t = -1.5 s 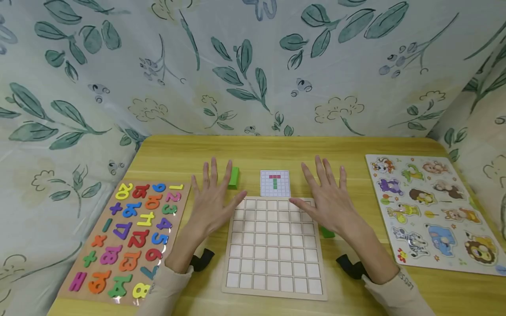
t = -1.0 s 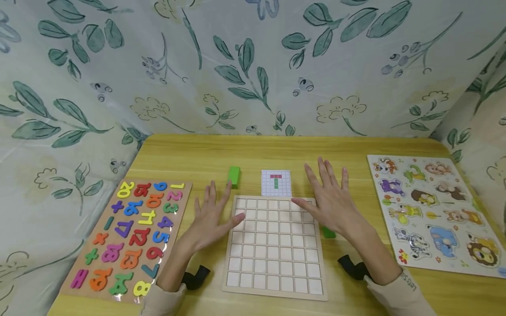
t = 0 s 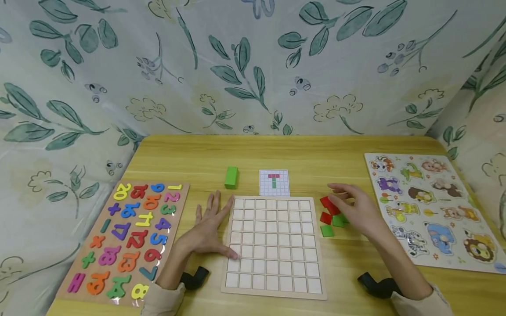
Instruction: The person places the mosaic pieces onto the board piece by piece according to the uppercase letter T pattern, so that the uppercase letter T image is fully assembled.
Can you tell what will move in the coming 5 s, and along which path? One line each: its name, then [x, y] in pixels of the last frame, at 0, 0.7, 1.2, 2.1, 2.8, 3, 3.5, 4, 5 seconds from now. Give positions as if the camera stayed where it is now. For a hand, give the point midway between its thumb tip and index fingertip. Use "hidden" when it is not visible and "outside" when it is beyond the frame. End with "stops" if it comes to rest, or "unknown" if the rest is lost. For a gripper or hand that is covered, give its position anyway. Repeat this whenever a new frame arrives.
red square tile: [326, 202] [326, 202] [325, 200] [321, 195] [288, 212] [286, 214] stops
right hand: [332, 190] [330, 201] [328, 200] [327, 198] [293, 213] [290, 216] [288, 217] [287, 217] [331, 204]

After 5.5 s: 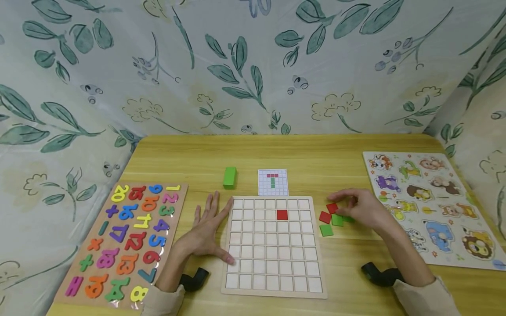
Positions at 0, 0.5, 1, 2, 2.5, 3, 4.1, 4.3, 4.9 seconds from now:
red square tile: [332, 208] [331, 206] [327, 199] [305, 203] [274, 212] stops
right hand: [337, 206] [335, 205] [331, 201] [310, 204] [278, 214] [273, 216] [272, 216] [273, 215] [319, 206]

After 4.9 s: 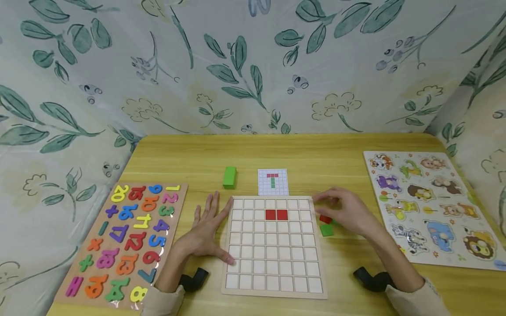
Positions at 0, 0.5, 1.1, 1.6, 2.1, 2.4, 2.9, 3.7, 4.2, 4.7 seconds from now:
red square tile: [326, 219] [325, 217] [325, 216] [325, 212] [325, 207] [310, 201] [263, 214] [259, 214] stops
right hand: [319, 206] [327, 214] [326, 216] [325, 213] [329, 210] [316, 204] [266, 217] [261, 216] stops

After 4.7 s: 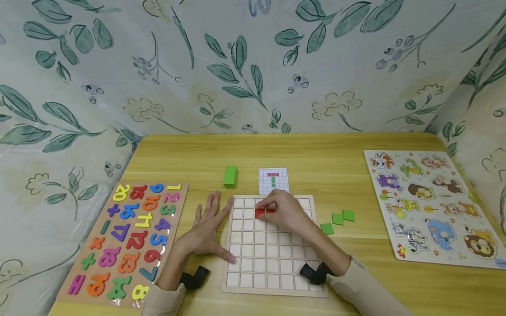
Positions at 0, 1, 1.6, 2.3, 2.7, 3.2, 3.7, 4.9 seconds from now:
green square tile: [349, 215] [349, 215] [348, 214] [347, 211] [335, 203] [277, 219] [271, 224] [271, 226]
right hand: [262, 214] [345, 211] [351, 215] [352, 214] [337, 205] [280, 222] [274, 227] [275, 228]

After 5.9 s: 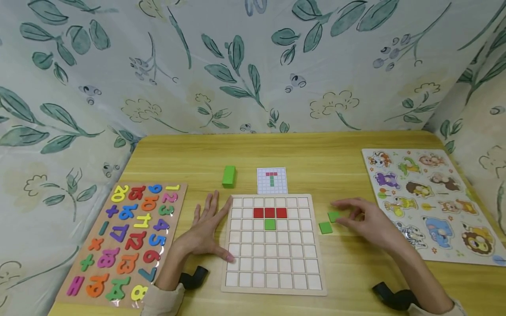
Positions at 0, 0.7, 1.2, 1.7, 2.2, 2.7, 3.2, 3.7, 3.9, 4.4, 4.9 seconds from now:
green square tile: [334, 216] [334, 217] [335, 216] [335, 212] [302, 212] [272, 233] [270, 236] stops
right hand: [338, 214] [337, 219] [338, 219] [339, 214] [305, 214] [275, 236] [273, 240] [271, 240] [271, 240] [271, 240] [304, 223]

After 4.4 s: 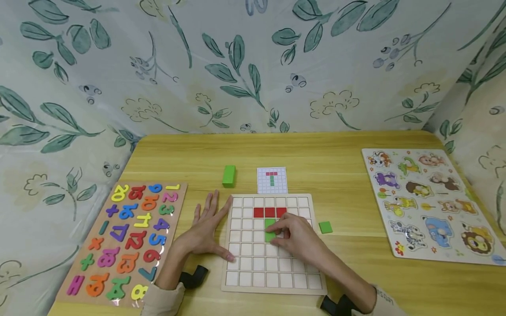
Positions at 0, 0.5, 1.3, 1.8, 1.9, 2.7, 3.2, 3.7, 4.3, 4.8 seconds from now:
green square tile: [325, 227] [325, 227] [325, 227] [326, 227] [326, 227] [328, 226] [284, 241] [272, 249] stops
right hand: [271, 240] [304, 222] [329, 228] [328, 229] [328, 229] [329, 229] [286, 244] [273, 252] stops

